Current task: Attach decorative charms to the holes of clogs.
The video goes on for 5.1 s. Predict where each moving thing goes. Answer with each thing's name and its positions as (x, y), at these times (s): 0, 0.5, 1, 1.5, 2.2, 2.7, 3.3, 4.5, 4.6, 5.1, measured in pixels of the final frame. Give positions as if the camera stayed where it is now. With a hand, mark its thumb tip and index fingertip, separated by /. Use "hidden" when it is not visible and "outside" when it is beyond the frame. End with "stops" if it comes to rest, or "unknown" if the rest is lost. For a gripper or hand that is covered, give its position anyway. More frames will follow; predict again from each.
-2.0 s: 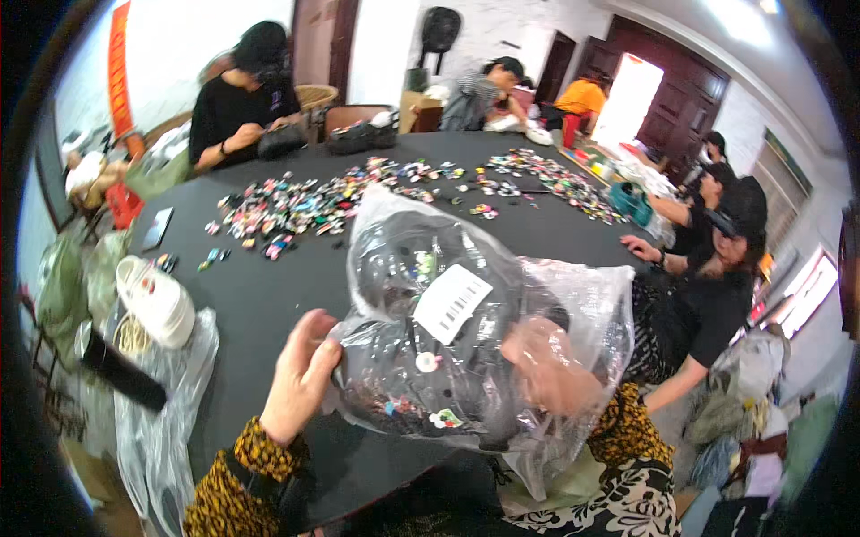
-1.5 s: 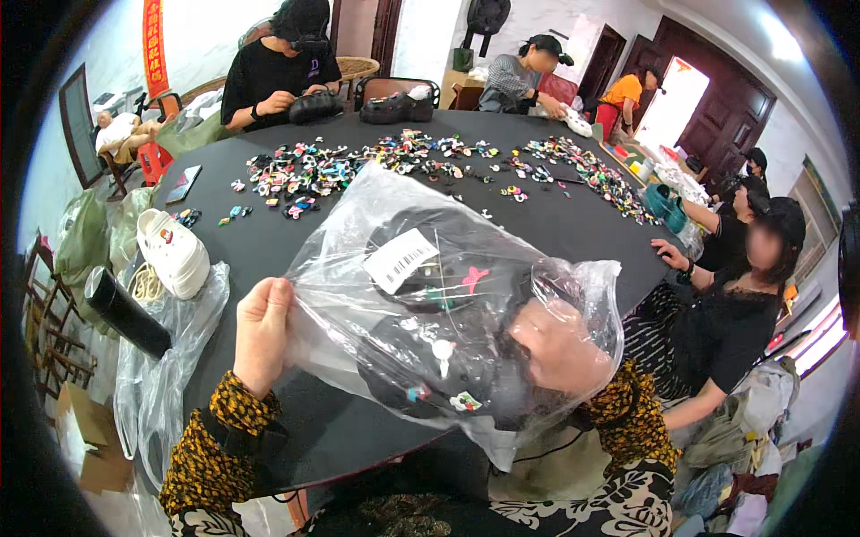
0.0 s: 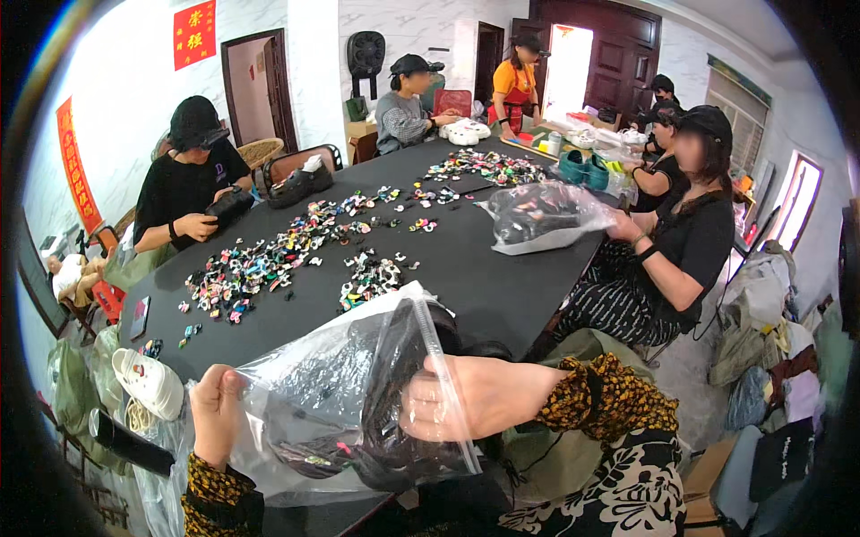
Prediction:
clear plastic bag with barcode label: (349, 396) (319, 406) (290, 394) (262, 375) (265, 325) stops
black clog with lollipop charm: (410, 460) (422, 412) (464, 306) (383, 348) (270, 414) (267, 402) (271, 376) (279, 373) (277, 371) (287, 377)
black clog with pink starfish charm: (356, 416) (419, 325) (485, 230) (429, 285) (323, 383) (335, 381) (340, 377) (337, 420) (333, 424) (338, 434)
left hand: (231, 370)/(236, 383) (201, 369)/(204, 387) (178, 378)/(190, 389) (207, 383)/(207, 373) (270, 436)/(251, 424) (314, 429)/(290, 407) (289, 404)/(288, 398) (292, 429)/(279, 399) (287, 433)/(277, 403) (282, 443)/(271, 406)
right hand: (436, 424)/(410, 412) (473, 368)/(468, 358) (521, 301)/(514, 272) (431, 335)/(422, 316) (327, 398)/(321, 387) (359, 384)/(356, 345) (342, 423)/(331, 383) (352, 478)/(344, 463) (369, 467)/(360, 458) (430, 379)/(425, 374)

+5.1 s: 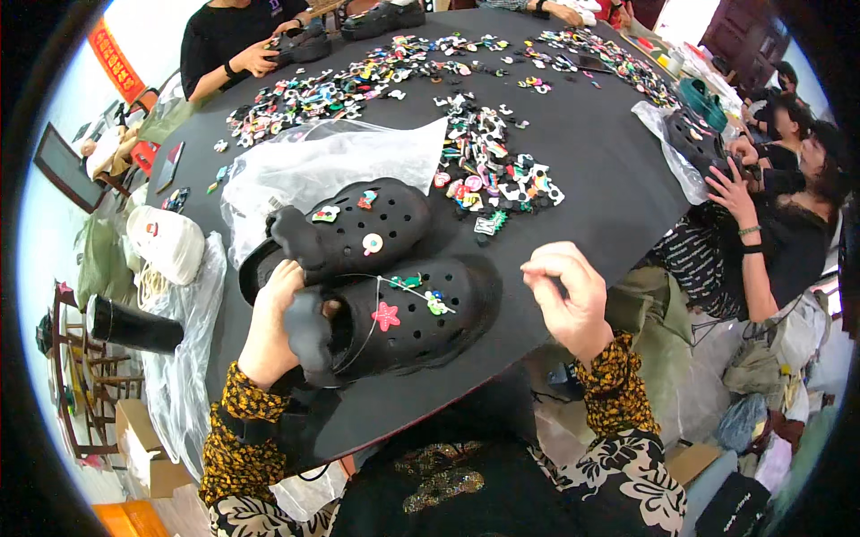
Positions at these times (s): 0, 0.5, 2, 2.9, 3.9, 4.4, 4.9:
black clog with pink starfish charm: (390, 315) (388, 318) (389, 317) (390, 318) (385, 320) (283, 333) (283, 333)
yellow bee charm: hidden hidden (471, 202) (468, 203) (469, 237) (423, 297) (424, 291)
left hand: (315, 320)/(310, 271) (319, 312)/(319, 266) (323, 315)/(320, 265) (327, 315)/(321, 268) (281, 298)/(288, 250) (412, 319)/(408, 277) (402, 303)/(400, 277)
right hand: (531, 275)/(531, 268) (532, 179)/(524, 171) (480, 210)/(466, 195) (476, 215)/(463, 195) (474, 248)/(465, 223) (431, 316)/(419, 279) (433, 309)/(423, 282)

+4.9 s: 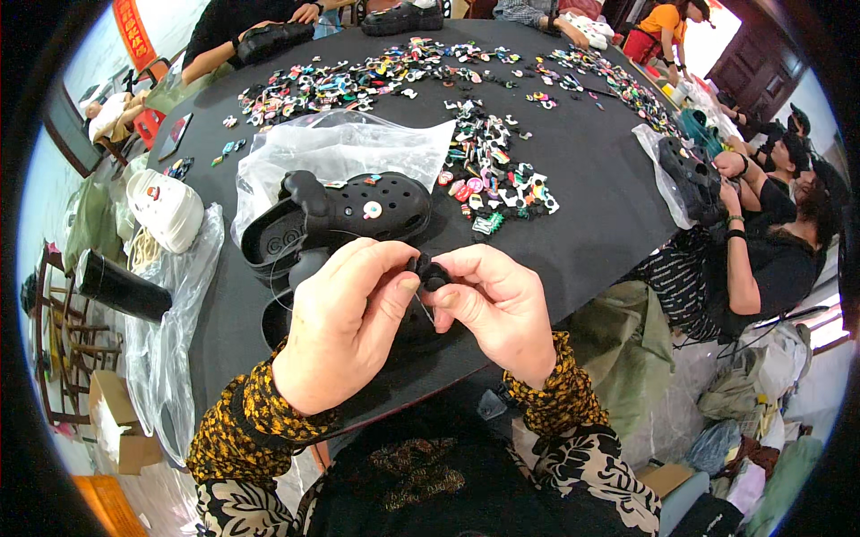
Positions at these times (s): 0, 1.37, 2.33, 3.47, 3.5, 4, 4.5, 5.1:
black clog with pink starfish charm: (289, 295) (289, 295) (289, 295) (374, 300) stops
yellow bee charm: (429, 273) (444, 302) (514, 220) (435, 307) (432, 310) (420, 314) (428, 313) (423, 318)
left hand: (407, 282)/(409, 257) (421, 280)/(450, 298) (264, 261)/(278, 264) (341, 324)/(347, 291) (345, 332)/(349, 295) (367, 373)/(351, 320) stops
right hand: (435, 291)/(427, 265) (447, 309)/(450, 284) (517, 236)/(516, 222) (442, 322)/(440, 301) (439, 326)/(438, 307) (428, 332)/(421, 314) (432, 328)/(436, 316) (436, 334)/(426, 318)

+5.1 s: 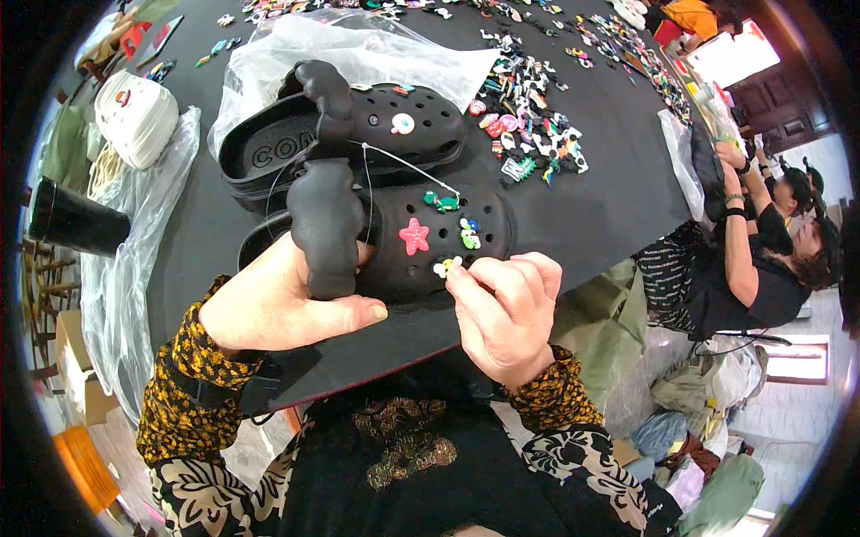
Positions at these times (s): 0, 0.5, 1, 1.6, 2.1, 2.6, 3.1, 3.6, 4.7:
yellow bee charm: (446, 267) (449, 264) (444, 265) (434, 260) (430, 256) (440, 260) (451, 265) (440, 261) (427, 254)
left hand: (372, 326)/(358, 259) (371, 322)/(357, 255) (375, 322)/(361, 261) (369, 314)/(371, 269) (369, 314)/(364, 286) (383, 307)/(372, 279) (377, 311)/(384, 266) (379, 308)/(366, 282) (375, 317)/(370, 288)
right hand: (456, 287)/(455, 270) (455, 282)/(461, 267) (461, 299)/(452, 271) (447, 310)/(443, 264) (450, 309)/(434, 271) (446, 276)/(445, 258) (451, 274)/(464, 261) (451, 279)/(444, 267) (456, 301)/(432, 263)

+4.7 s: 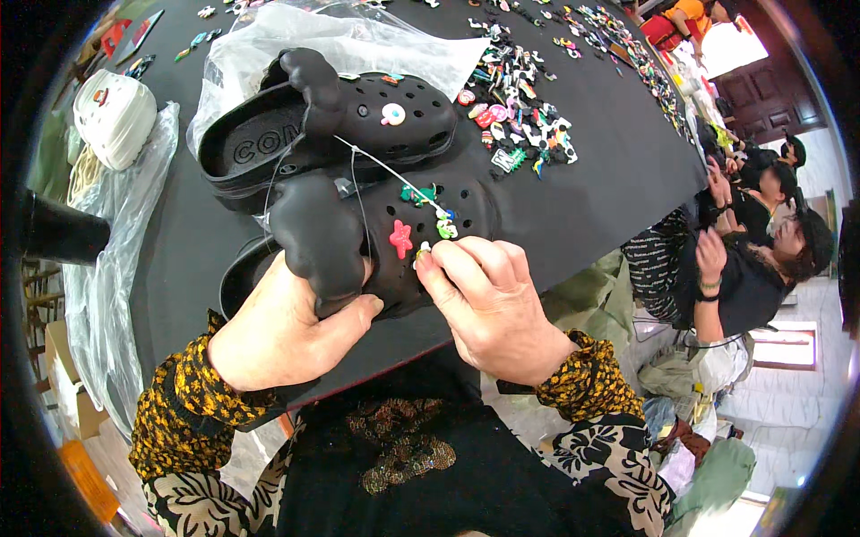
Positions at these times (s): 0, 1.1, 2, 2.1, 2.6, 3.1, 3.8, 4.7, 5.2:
black clog with lollipop charm: (333, 130) (333, 130) (333, 130) (333, 130) (333, 130) (333, 130) (342, 123) (353, 125) (348, 131)
black clog with pink starfish charm: (380, 244) (377, 274) stops
yellow bee charm: (423, 251) (435, 288) stops
small pink charm: hidden hidden hidden hidden (491, 117) (479, 122) (436, 80) (416, 97) (431, 96)
left hand: (369, 318)/(364, 288) (353, 360)/(321, 315) (243, 145)/(255, 118) (253, 154)/(265, 120) (98, 457)/(87, 366) unknown
right hand: (451, 297)/(425, 259) (494, 278)/(491, 248) (556, 128)/(544, 119) (533, 120)/(520, 115) (498, 126)/(492, 118) (486, 125)/(480, 120) (443, 84)/(429, 71) (424, 96)/(423, 95) (445, 95)/(438, 98)

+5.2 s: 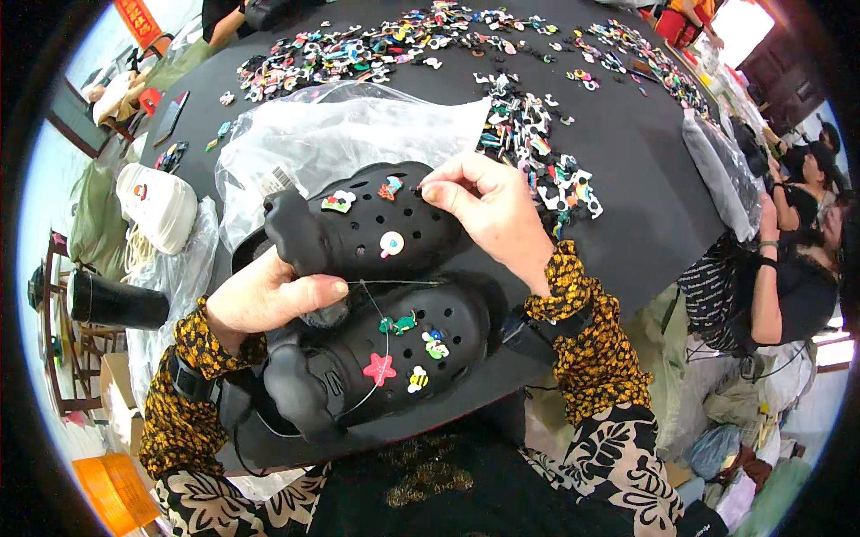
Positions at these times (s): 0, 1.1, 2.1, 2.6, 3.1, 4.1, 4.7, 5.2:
black clog with lollipop charm: (360, 223) (349, 226) stops
small pink charm: (419, 191) (413, 200) (407, 203) (419, 192) (409, 203) stops
right hand: (432, 187)/(428, 189) (425, 209)/(431, 202) (432, 210)/(426, 201) (436, 205)/(434, 193) (431, 211)/(429, 198) (433, 210)/(433, 198) (434, 227)/(423, 212) (427, 209)/(424, 201)

